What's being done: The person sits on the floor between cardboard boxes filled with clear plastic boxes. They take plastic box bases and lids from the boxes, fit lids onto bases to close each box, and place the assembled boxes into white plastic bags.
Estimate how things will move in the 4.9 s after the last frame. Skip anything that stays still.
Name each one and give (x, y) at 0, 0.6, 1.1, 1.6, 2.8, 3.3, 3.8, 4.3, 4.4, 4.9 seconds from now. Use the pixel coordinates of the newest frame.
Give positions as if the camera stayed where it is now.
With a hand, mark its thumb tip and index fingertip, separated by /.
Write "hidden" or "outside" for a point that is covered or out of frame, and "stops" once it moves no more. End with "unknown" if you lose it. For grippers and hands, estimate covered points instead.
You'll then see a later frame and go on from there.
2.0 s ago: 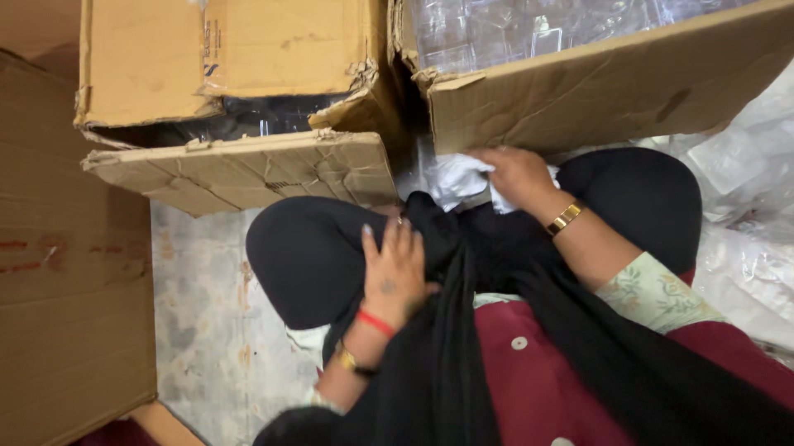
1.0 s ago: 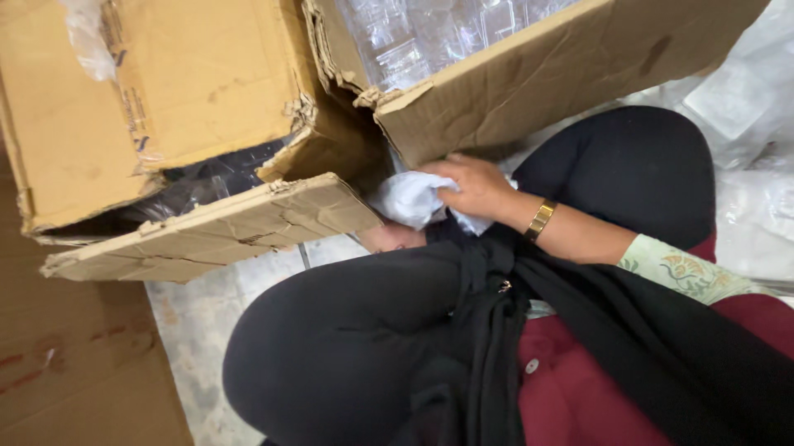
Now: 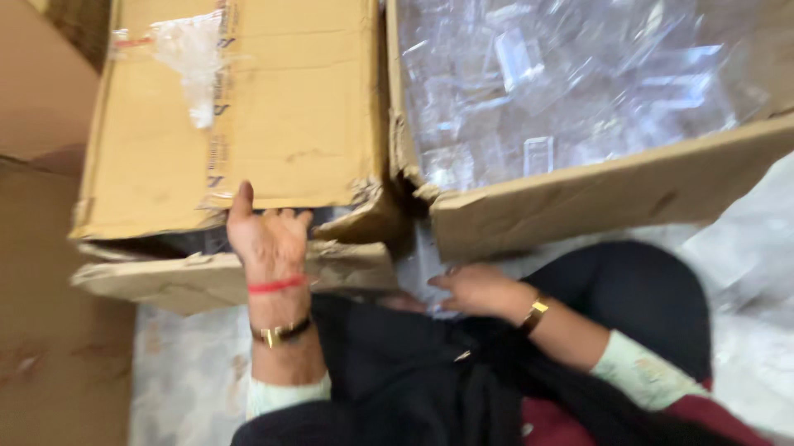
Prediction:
yellow cardboard box flap: (301, 99) (454, 82) (453, 77) (453, 77) (460, 51) (298, 121) stops
bunch of clear plastic lids: hidden hidden hidden hidden (482, 337) (447, 267) (446, 276) (199, 209) (226, 180) (285, 178)
left hand: (239, 194)/(249, 181) (427, 184)/(419, 167) (331, 151)/(315, 110) (360, 135)/(335, 93) (478, 351)/(486, 317) (449, 288)/(441, 264) (444, 277)/(438, 255) (229, 232)/(190, 224) (235, 193)/(199, 185) (271, 179)/(249, 187)
right hand: (446, 307)/(437, 283) (449, 317)/(438, 294) (446, 313)/(439, 289) (444, 307)/(440, 284) (569, 138)/(571, 97) (429, 215)/(414, 189) (513, 156)/(518, 128) (512, 150)/(518, 118) (516, 149)/(519, 124) (544, 138)/(540, 132)

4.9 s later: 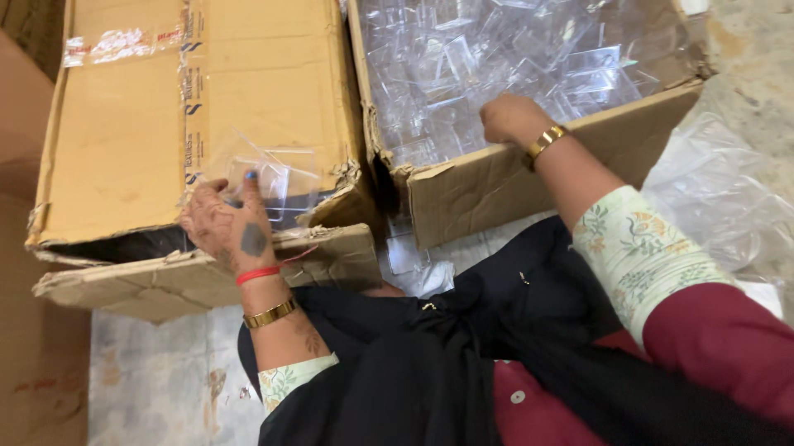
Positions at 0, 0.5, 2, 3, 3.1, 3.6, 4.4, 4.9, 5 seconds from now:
bunch of clear plastic lids: (258, 180) (274, 192) (281, 192) stops
clear plastic box base: hidden (597, 128) (513, 191) (521, 232) (524, 235) (491, 197) (481, 230) (506, 216) (506, 218)
clear plastic lid: hidden hidden (461, 192) (463, 210) (467, 199) (472, 207) (441, 231) (455, 228) (454, 230)
left hand: (248, 175)/(224, 185) (236, 227)/(244, 222) (480, 216)/(435, 151) (491, 242)/(426, 172) (498, 245)/(443, 170) (500, 260)/(454, 176) (424, 209)/(430, 195) (478, 242)/(442, 190) (479, 246)/(441, 192)
right hand: (495, 130)/(491, 126) (565, 140)/(619, 118) (522, 235)/(509, 156) (509, 211)/(507, 193) (502, 208)/(503, 202) (513, 236)/(493, 175) (495, 261)/(506, 226) (527, 247)/(509, 217) (503, 272)/(495, 220)

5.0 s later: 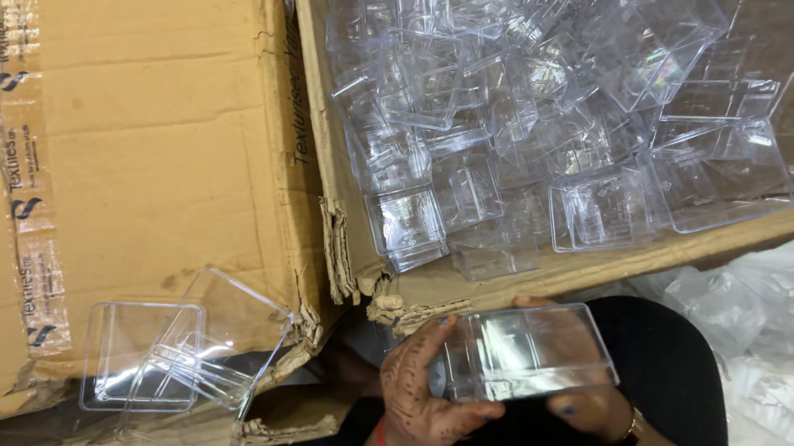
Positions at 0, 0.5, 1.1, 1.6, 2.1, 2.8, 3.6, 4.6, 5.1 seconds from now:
clear plastic box base: (541, 352) (559, 393) (571, 392) (558, 392) (504, 374) (499, 363) (463, 310) (448, 292) (440, 313)
clear plastic lid: (464, 358) (488, 392) (499, 402) (506, 398) (451, 386) (451, 375) (444, 307) (432, 312) (425, 315)
left hand: (503, 419)/(449, 322) (474, 386)/(485, 337) (472, 409)/(484, 340) (463, 417)/(473, 346) (473, 377)/(462, 318) (470, 376)/(462, 318) (442, 310)/(432, 310) (463, 309)/(436, 271) (465, 356)/(429, 290)
right hand: (529, 410)/(522, 328) (549, 419)/(519, 365) (554, 400)/(527, 367) (535, 364)/(513, 347) (525, 391)/(512, 325) (508, 389)/(489, 335) (495, 264)/(488, 255) (462, 325)/(450, 273) (460, 339)/(430, 283)

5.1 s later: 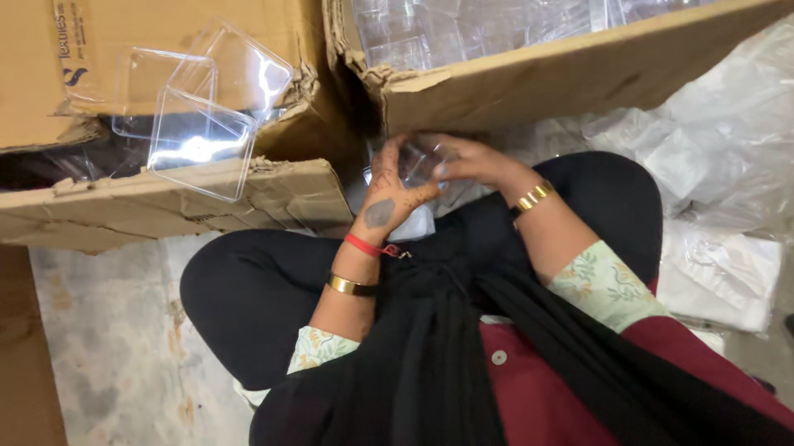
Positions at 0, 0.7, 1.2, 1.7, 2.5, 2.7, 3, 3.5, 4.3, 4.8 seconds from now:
clear plastic box base: (423, 160) (436, 143) (428, 140) (438, 139) (446, 145) (448, 146) (444, 144) (433, 143) (476, 172) (442, 182)
clear plastic lid: (409, 161) (421, 164) (420, 162) (428, 159) (435, 162) (437, 162) (435, 160) (429, 171) (463, 173) hidden
left hand: (442, 192)/(414, 137) (448, 185)/(425, 114) (451, 191)/(428, 113) (468, 208)/(433, 110) (473, 228)/(441, 123) (473, 230)/(448, 123) (474, 224)/(449, 121) (421, 169)/(425, 136) (468, 207)/(457, 156) (434, 204)/(428, 161)
right hand: (440, 179)/(416, 144) (458, 179)/(437, 127) (475, 172)/(454, 125) (475, 186)/(457, 130) (478, 195)/(457, 131) (478, 196)/(458, 133) (471, 194)/(453, 133) (490, 185)/(469, 131) (484, 145)/(473, 142) (453, 170)/(453, 150)

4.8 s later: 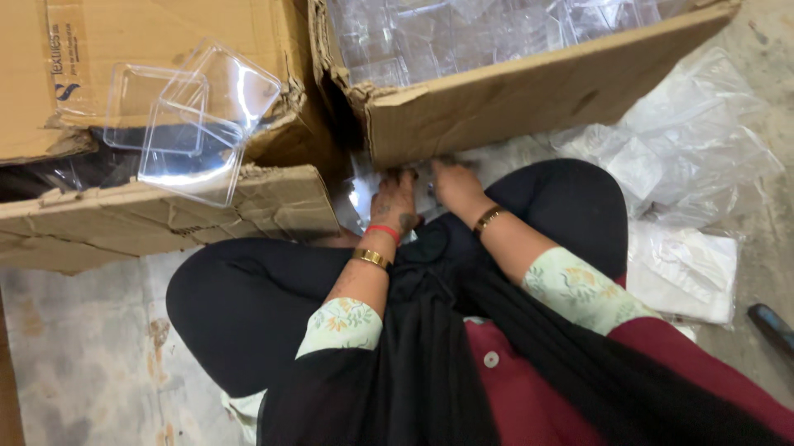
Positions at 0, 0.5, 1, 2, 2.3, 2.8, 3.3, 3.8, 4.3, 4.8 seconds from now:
clear plastic lid: hidden hidden hidden (381, 173) (391, 162) (387, 156) (408, 197) (417, 179) (420, 173) (423, 175)
clear plastic box base: hidden hidden hidden hidden (613, 42) (502, 113) (470, 140) (448, 161) (441, 159) (439, 163)
left hand: (417, 216)/(410, 175) (376, 195)/(367, 173) (376, 201)/(374, 200) (396, 172)/(349, 151) (431, 189)/(366, 150) (420, 153)/(346, 129) (412, 188)/(367, 149) (426, 191)/(378, 135) (433, 190)/(384, 137) (437, 192)/(400, 143)
right hand: (434, 183)/(434, 164) (440, 138)/(449, 139) (546, 34)/outside (697, 12)/outside (598, 59)/(657, 48) (471, 151)/(522, 111) (452, 178)/(499, 95) (467, 196)/(450, 133) (455, 189)/(444, 131) (454, 195)/(440, 136)

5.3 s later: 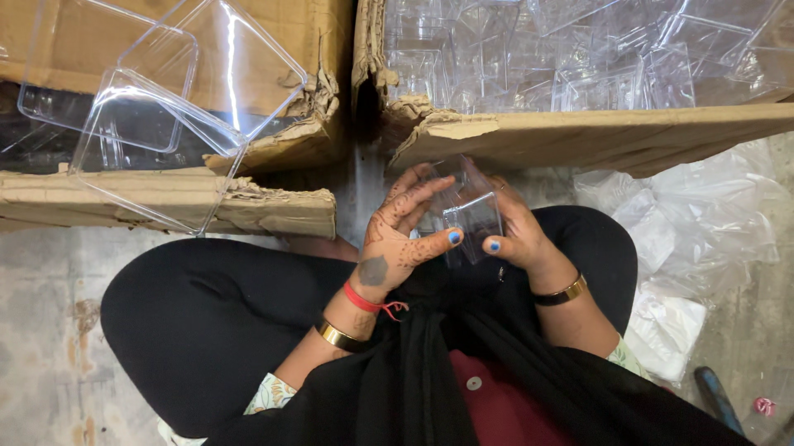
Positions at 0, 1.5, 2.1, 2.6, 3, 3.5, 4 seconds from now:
clear plastic lid: (449, 217) (437, 194) (428, 200) (431, 222) (431, 222) (431, 222) hidden
clear plastic box base: (470, 208) (441, 199) (446, 202) (446, 221) (446, 221) (446, 221) hidden
clear plastic lid: (159, 152) (159, 152) (159, 152) (146, 101) (387, 170) (373, 196) (496, 298)
clear plastic box base: hidden hidden hidden hidden hidden (631, 25) (551, 311)
left hand: (457, 240)/(448, 184) (435, 184)/(407, 170) (440, 194)/(422, 178) (247, 135)/(126, 45) (380, 194)/(371, 88) (349, 176)/(381, 86) (487, 323)/(502, 195)
right hand: (486, 244)/(468, 164) (458, 208)/(448, 186) (457, 194)/(460, 186) (509, 179)/(509, 166) (579, 34)/outside (590, 26)/(636, 26) (486, 352)/(586, 355)

